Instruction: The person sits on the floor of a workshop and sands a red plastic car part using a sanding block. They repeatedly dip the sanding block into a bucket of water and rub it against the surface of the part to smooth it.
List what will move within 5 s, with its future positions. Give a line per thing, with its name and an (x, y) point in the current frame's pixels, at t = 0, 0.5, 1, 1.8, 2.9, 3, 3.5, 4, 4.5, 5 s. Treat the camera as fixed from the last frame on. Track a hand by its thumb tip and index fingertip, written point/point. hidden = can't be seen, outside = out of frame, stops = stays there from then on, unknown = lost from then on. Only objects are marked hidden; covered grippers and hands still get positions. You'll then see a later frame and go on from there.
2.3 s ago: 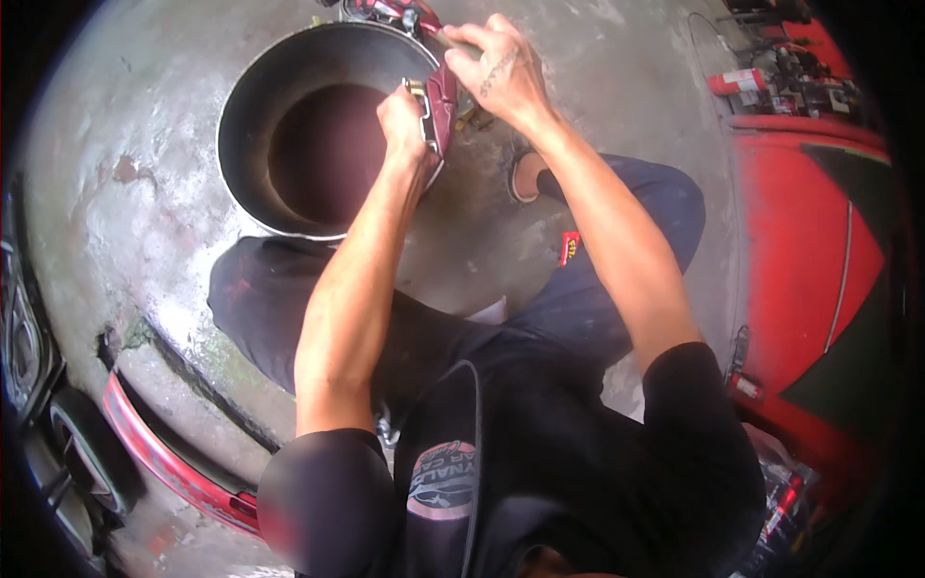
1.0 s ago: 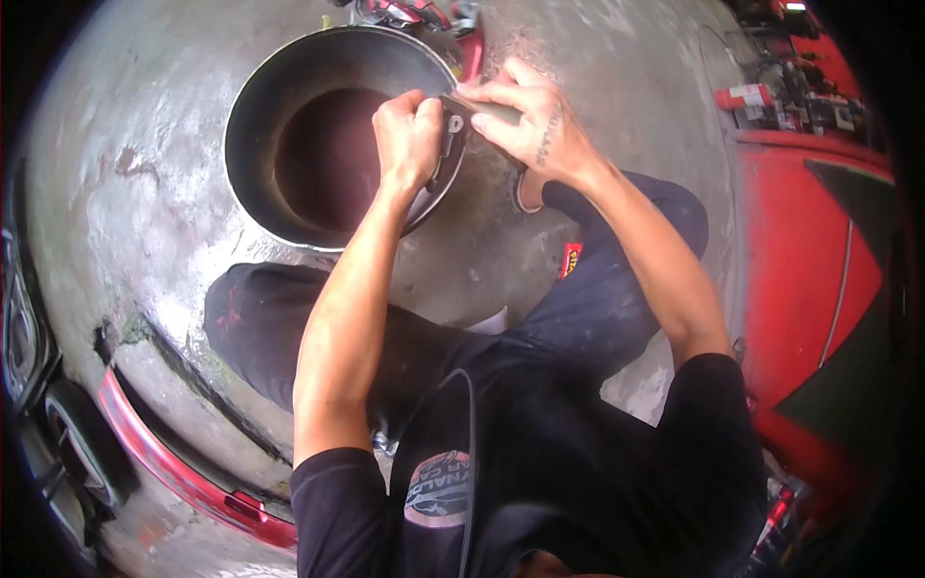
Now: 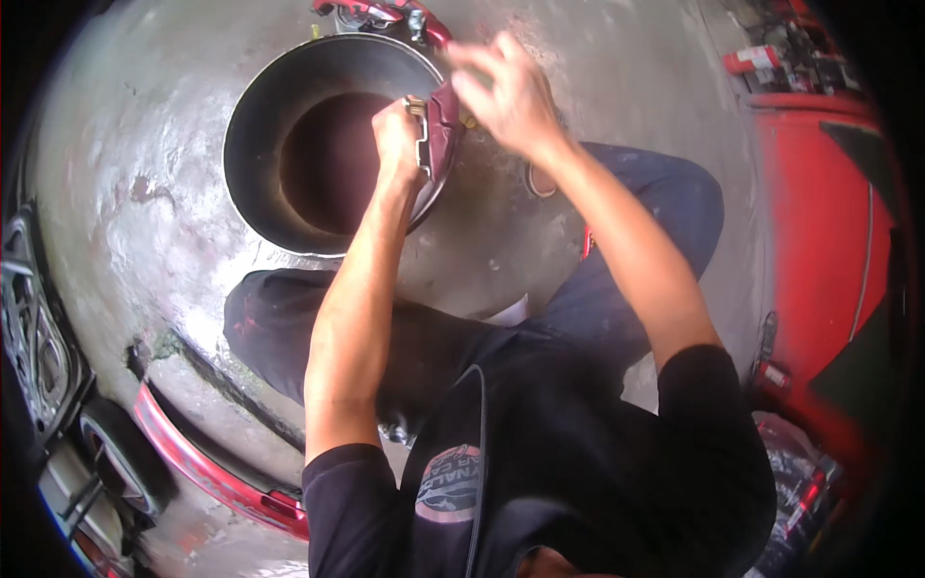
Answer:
red car door handle: (447, 95) (443, 97) (449, 95) (447, 88) (427, 77) (423, 70) (432, 80) (418, 69) (408, 104) (415, 89)
sanding block wrapped in sandpaper: (471, 69) (465, 109) (469, 66) (465, 114) (433, 131) (429, 103) (459, 128) (493, 145) (414, 98) (476, 82)
left hand: (411, 104)/(430, 112) (424, 113)/(435, 115) (418, 100)/(437, 105) (418, 101)/(434, 98) (416, 92)/(444, 88) (404, 78)/(442, 66) (402, 75)/(426, 65) (398, 73)/(424, 76) (396, 80)/(429, 73) (394, 85)/(418, 85)
right hand: (459, 92)/(454, 66) (458, 111)/(452, 82) (462, 87)/(455, 62) (449, 126)/(439, 93) (430, 162)/(421, 127) (430, 130)/(424, 95) (440, 158)/(422, 125) (476, 182)/(468, 151) (417, 123)/(407, 88) (454, 104)/(452, 65)

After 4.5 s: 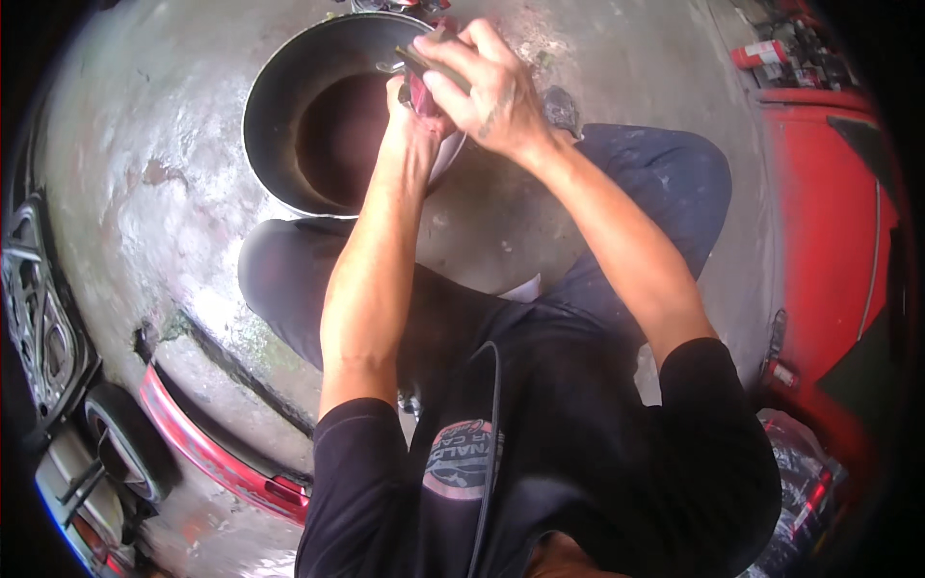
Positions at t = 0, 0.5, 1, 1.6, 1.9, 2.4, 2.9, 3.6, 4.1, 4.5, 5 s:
red car door handle: (425, 81) (432, 65) (433, 86) (428, 95) (428, 90) (431, 88) (445, 76) (449, 79) (461, 83) (465, 71) (463, 83)
sanding block wrapped in sandpaper: (434, 66) (492, 52) (450, 91) (454, 79) (455, 63) (457, 61) (475, 31) (470, 28) (482, 72) (484, 26) (485, 70)
left hand: (414, 58)/(446, 52) (412, 61)/(436, 61) (414, 75)/(441, 70) (415, 80)/(442, 78) (419, 80)/(445, 77) (428, 80)/(448, 76) (426, 84)/(445, 83) (423, 88)/(446, 83) (432, 88)/(453, 96) (434, 85)/(446, 93) (427, 89)/(442, 101)
right hand: (436, 90)/(427, 57) (472, 71)/(470, 37) (441, 94)/(437, 65) (444, 81)/(441, 52) (445, 69)/(444, 44) (449, 73)/(450, 46) (457, 46)/(459, 24) (459, 44)/(456, 22) (474, 76)/(465, 50) (476, 45)/(469, 24) (478, 79)/(470, 56)

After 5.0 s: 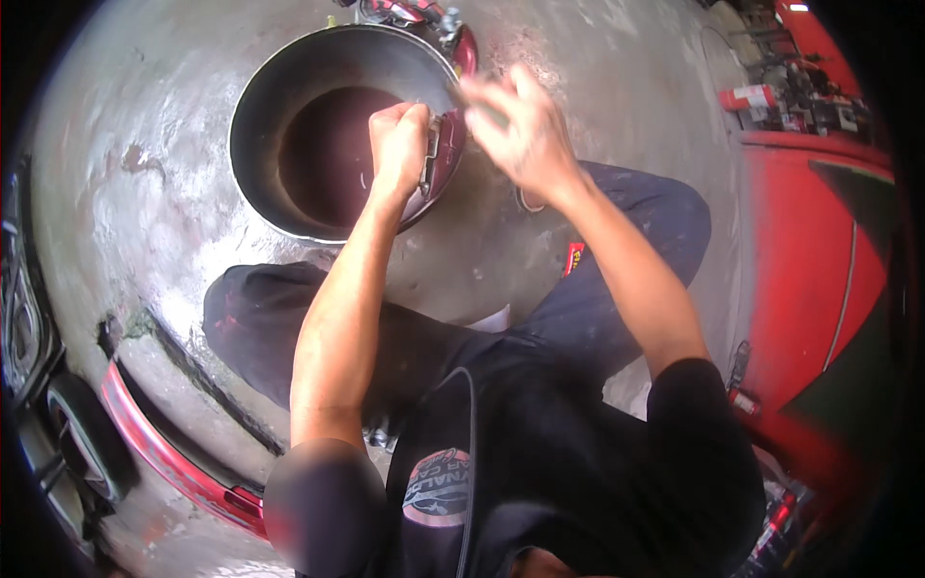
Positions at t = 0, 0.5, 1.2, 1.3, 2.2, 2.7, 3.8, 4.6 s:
red car door handle: (455, 110) (449, 90) (448, 111) (451, 93) (443, 115) (453, 100) (443, 92) (421, 97)
sanding block wrapped in sandpaper: (481, 101) (473, 55) (474, 89) (468, 113) (481, 84) (477, 105) (463, 118) (452, 56)
left hand: (418, 113)/(431, 126) (418, 111)/(419, 120) (407, 112)/(424, 122) (407, 112)/(425, 121) (416, 115)/(429, 127) (421, 110)/(436, 121) (414, 109)/(432, 111) (400, 105)/(426, 103)
right hand: (473, 110)/(468, 85) (470, 87)/(457, 65) (459, 100)/(458, 74) (457, 113)/(457, 84) (466, 108)/(464, 85) (460, 124)/(458, 92) (447, 140)/(442, 108) (439, 86)/(442, 59)

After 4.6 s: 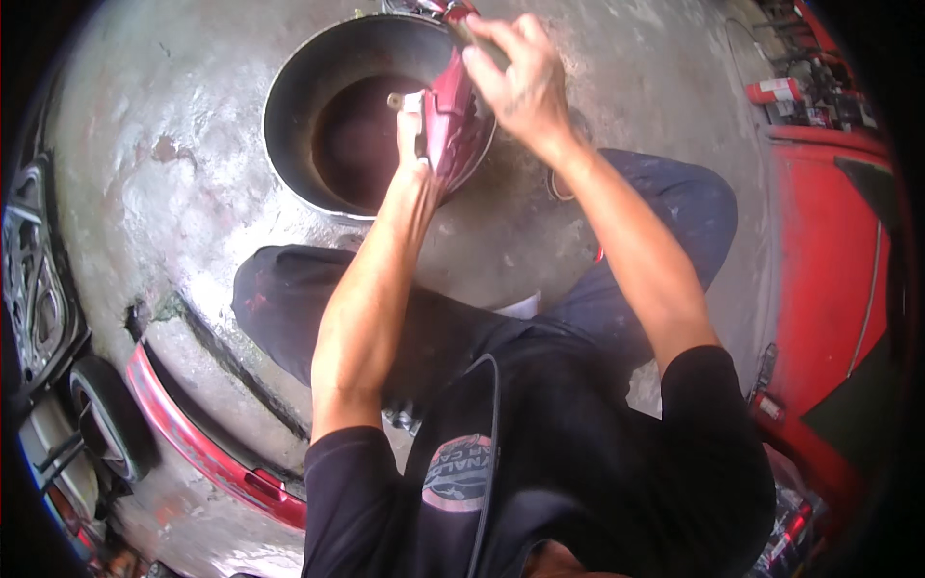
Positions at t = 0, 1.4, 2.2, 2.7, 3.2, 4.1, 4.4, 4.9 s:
red car door handle: (452, 84) hidden (369, 86) (405, 71) (454, 87) (441, 90) (444, 119) (431, 141)
sanding block wrapped in sandpaper: (481, 42) (600, 39) (453, 92) (470, 85) (506, 88) (473, 151) (610, 255) (633, 276)
left hand: (432, 91)/(457, 89) (378, 170)/(372, 167) (310, 87)/(360, 85) (304, 59)/(369, 39) (407, 69)/(400, 40) (418, 95)/(414, 55) (402, 105)/(413, 65) (410, 84)/(422, 84)
right hand: (470, 70)/(472, 45) (610, 33)/(595, 15) (462, 75)/(407, 56) (491, 56)/(443, 33) (536, 65)/(483, 54) (480, 176)/(465, 125) (640, 309)/(631, 282) (677, 320)/(655, 311)

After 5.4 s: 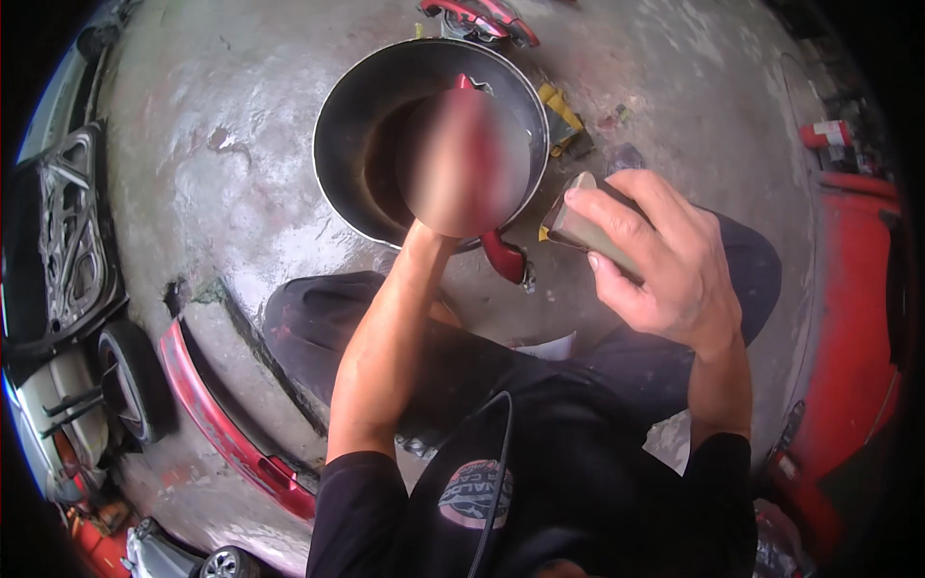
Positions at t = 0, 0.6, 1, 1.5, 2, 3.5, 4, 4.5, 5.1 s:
red car door handle: (480, 176) (494, 176) (528, 168) (548, 159) (550, 152) (506, 172) (522, 174) (530, 172) (533, 176)
sanding block wrapped in sandpaper: (600, 227) (583, 167) (571, 148) (589, 135) (587, 122) (558, 114) (542, 112) (541, 63) (540, 70)
left hand: (458, 106)/(502, 129) (469, 126)/(499, 125) (513, 144)/(482, 105) (519, 133)/(511, 110) (515, 123)/(511, 91) (456, 98)/(486, 98) (486, 96)/(506, 85) (499, 103)/(514, 96) (494, 98)/(514, 97)
right hand: (612, 251)/(582, 197) (587, 169)/(585, 122) (595, 132)/(578, 103) (614, 117)/(596, 105) (613, 110)/(585, 97) (537, 108)/(556, 66) (525, 108)/(534, 82) (529, 68)/(538, 50) (530, 78)/(533, 61)

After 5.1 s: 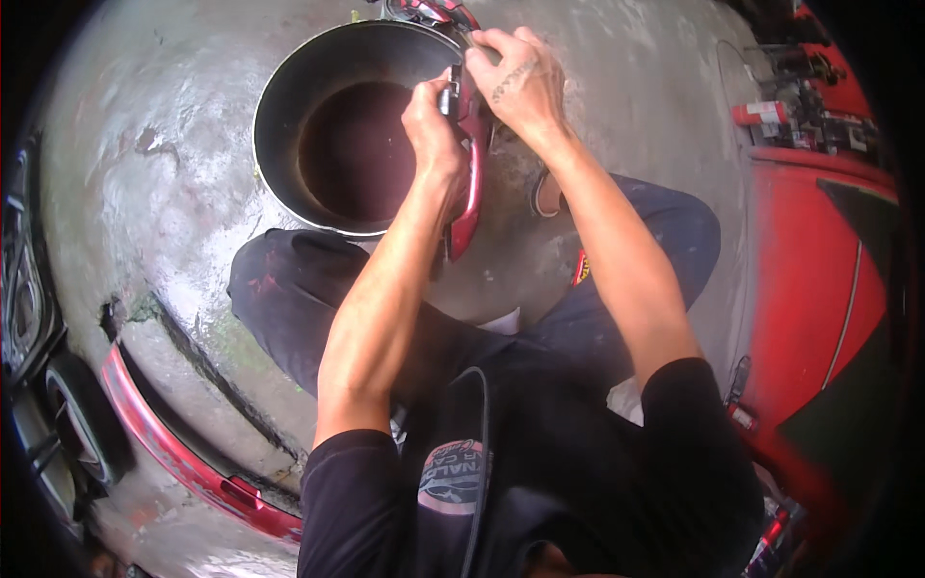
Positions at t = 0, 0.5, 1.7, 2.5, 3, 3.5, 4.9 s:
sanding block wrapped in sandpaper: (487, 53) (492, 88) (481, 106) (481, 116) (483, 127) (488, 124) (501, 100)
left hand: (438, 81)/(458, 80) (424, 77)/(454, 68) (420, 83)/(449, 74) (431, 87)/(453, 87) (418, 82)/(444, 80) (415, 84)/(440, 78) (425, 89)/(448, 93)
right hand: (477, 61)/(481, 45) (497, 110)/(481, 74) (490, 124)/(465, 105) (490, 132)/(465, 110) (487, 142)/(470, 117) (490, 146)/(476, 116) (500, 115)/(491, 86)

